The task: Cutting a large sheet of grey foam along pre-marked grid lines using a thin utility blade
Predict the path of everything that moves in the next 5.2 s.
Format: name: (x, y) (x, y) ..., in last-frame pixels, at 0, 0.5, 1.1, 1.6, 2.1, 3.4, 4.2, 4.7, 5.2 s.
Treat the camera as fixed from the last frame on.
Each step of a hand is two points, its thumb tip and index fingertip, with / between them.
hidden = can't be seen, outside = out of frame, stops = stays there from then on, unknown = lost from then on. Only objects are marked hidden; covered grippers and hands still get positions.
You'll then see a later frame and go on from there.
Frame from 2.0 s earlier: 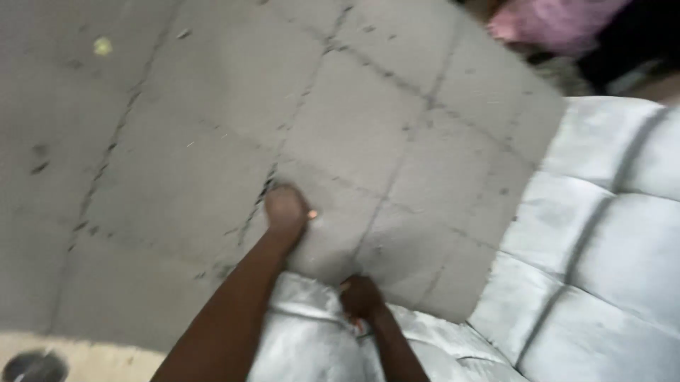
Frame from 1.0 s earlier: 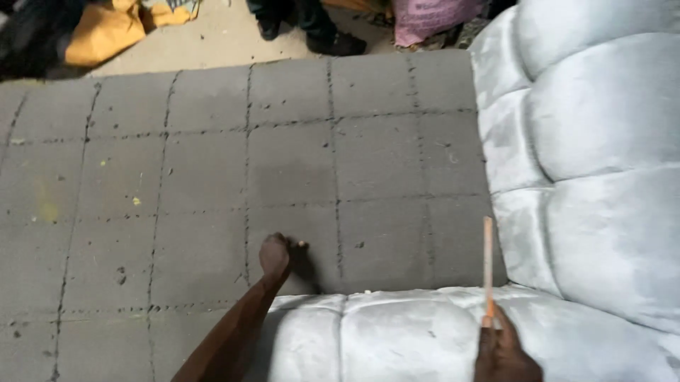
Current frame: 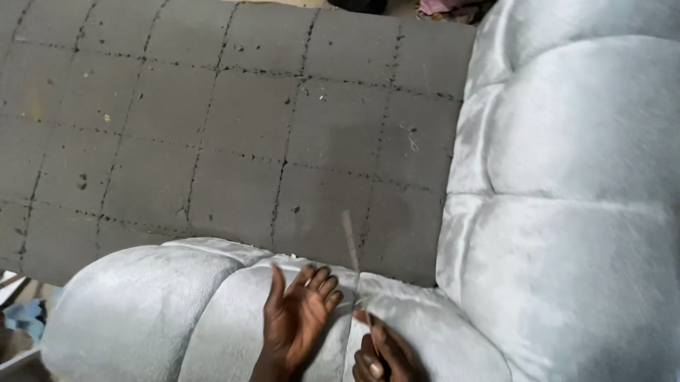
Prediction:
thin orange hacksaw blade: (357, 278) (394, 247) (416, 21) (413, 21) (414, 41) (391, 137) (383, 175) (382, 197) (386, 223)
left hand: (272, 265)/(310, 271) (346, 100)/(316, 75) (341, 111)/(322, 77) (343, 113)/(324, 80) (343, 109)/(324, 80) (337, 106)/(319, 85) (304, 195)/(295, 190) (318, 199)/(302, 189) (325, 197)/(303, 188)
right hand: (377, 328)/(352, 313) (406, 289)/(399, 269) (421, 33)/(419, 18) (420, 27)/(411, 38) (409, 30)/(414, 32) (389, 147)/(398, 122) (383, 180)/(384, 154) (380, 198)/(386, 179) (380, 201)/(382, 182)

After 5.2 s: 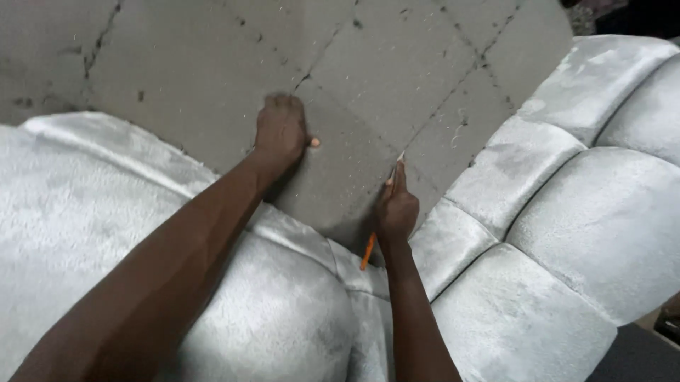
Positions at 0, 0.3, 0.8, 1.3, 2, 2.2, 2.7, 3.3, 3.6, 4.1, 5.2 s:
thin orange hacksaw blade: (384, 210) (379, 220) (373, 231) (363, 264) (364, 270) (360, 275) (357, 280) (358, 294) (359, 287) (351, 270) (360, 277)
left hand: (319, 140)/(293, 110) (320, 143)/(294, 112) (319, 140)/(296, 110) (317, 137)/(295, 114) (324, 138)/(300, 116) (325, 137)/(300, 117) (328, 129)/(303, 114) (317, 131)/(304, 115) (310, 120)/(303, 113) (308, 124)/(306, 117) (312, 120)/(304, 120)
right hand: (388, 184)/(399, 163) (383, 194)/(396, 174) (375, 202)/(381, 183) (360, 236)/(364, 217) (356, 242)/(358, 225) (355, 243)/(356, 226) (346, 247)/(346, 233) (343, 258)/(338, 246) (344, 262)/(337, 250) (337, 240)/(330, 233) (335, 256)/(342, 253)

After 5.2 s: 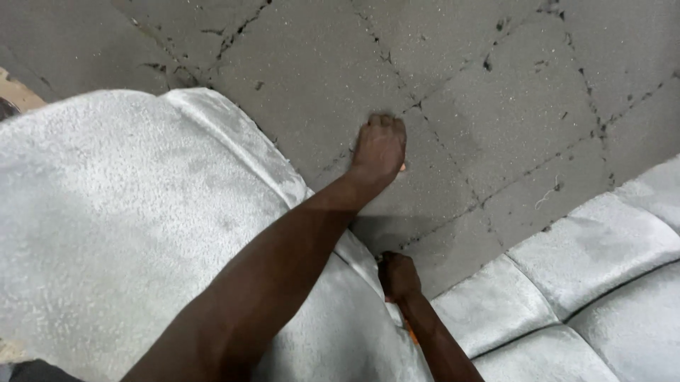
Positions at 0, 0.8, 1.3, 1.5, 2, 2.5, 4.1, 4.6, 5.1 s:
thin orange hacksaw blade: (397, 303) (405, 304) (395, 311) (415, 291) (657, 100) (602, 152) (410, 355) hidden hidden
left hand: (400, 138)/(392, 136) (397, 143)/(390, 136) (386, 155)/(380, 132) (378, 145)/(373, 128) (356, 142)/(352, 135) (369, 135)/(363, 136) (299, 367)/(292, 368) unknown
right hand: (377, 274)/(385, 274) (379, 284)/(379, 287) (391, 287)/(385, 293) (431, 322)/(432, 310) (671, 91)/(660, 97) (617, 124)/(604, 136) (387, 362)/(390, 342) unknown

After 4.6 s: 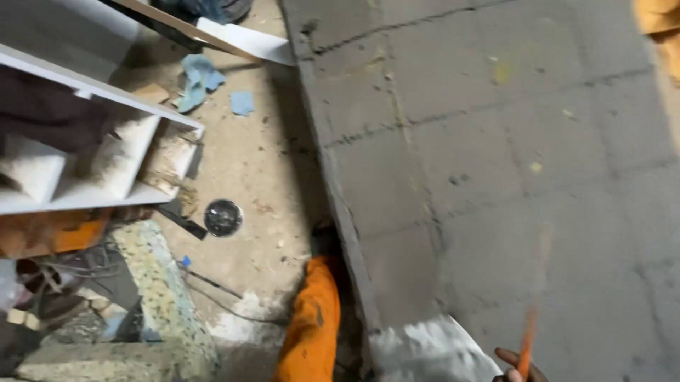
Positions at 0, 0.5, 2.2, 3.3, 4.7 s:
thin orange hacksaw blade: hidden hidden (368, 20) (387, 76) (415, 166)

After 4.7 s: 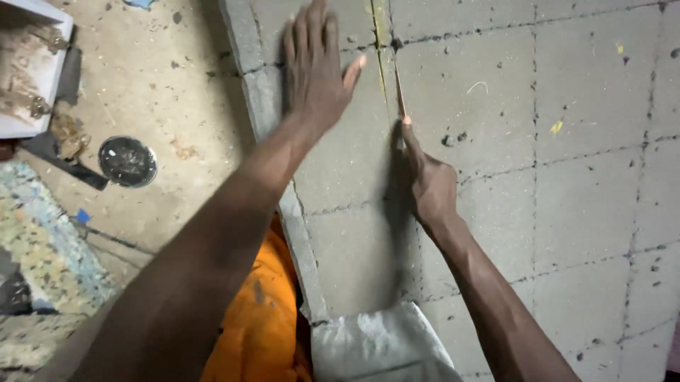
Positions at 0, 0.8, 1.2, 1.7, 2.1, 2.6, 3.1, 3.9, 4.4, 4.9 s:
thin orange hacksaw blade: (405, 122) (408, 173) (414, 174) (416, 213) (414, 258) (415, 265) (420, 289) (406, 303) (431, 322) (420, 318)
left hand: (366, 59)/(333, 14) (353, 157)/(319, 125) (361, 151)/(324, 139) (352, 144)/(318, 132) (432, 187)/(427, 179) (425, 177)/(415, 174) (424, 178)/(416, 172) (424, 216)/(416, 206) (432, 232)/(421, 220) (427, 246)/(420, 222)
right hand: (421, 158)/(407, 115) (418, 194)/(406, 154) (426, 202)/(410, 159) (419, 236)/(417, 207) (421, 271)/(418, 254) (422, 283)/(422, 265) (419, 305)/(422, 293) (415, 336)/(410, 319) (430, 334)/(425, 321) (425, 324)/(432, 348)

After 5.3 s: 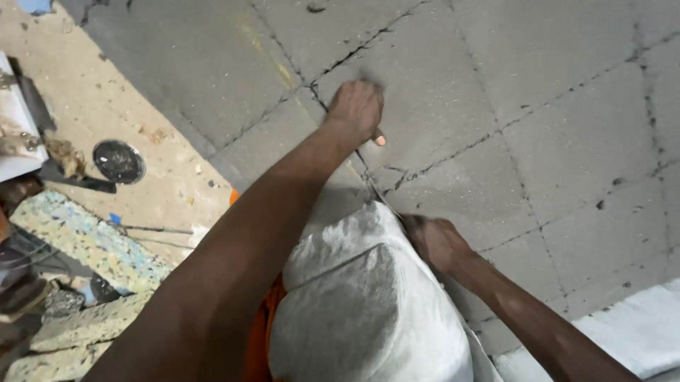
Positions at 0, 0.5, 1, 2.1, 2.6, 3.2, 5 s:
thin orange hacksaw blade: (402, 219) (405, 227) (414, 234) outside outside (480, 366) outside
left hand: (381, 109)/(370, 119) (377, 114)/(368, 119) (378, 166)/(374, 115) (384, 156)/(368, 127) (400, 183)/(373, 157) (449, 366)/(414, 324) outside
right hand: (415, 232)/(423, 250) (413, 250)/(421, 264) (415, 251)/(427, 272) outside outside outside outside

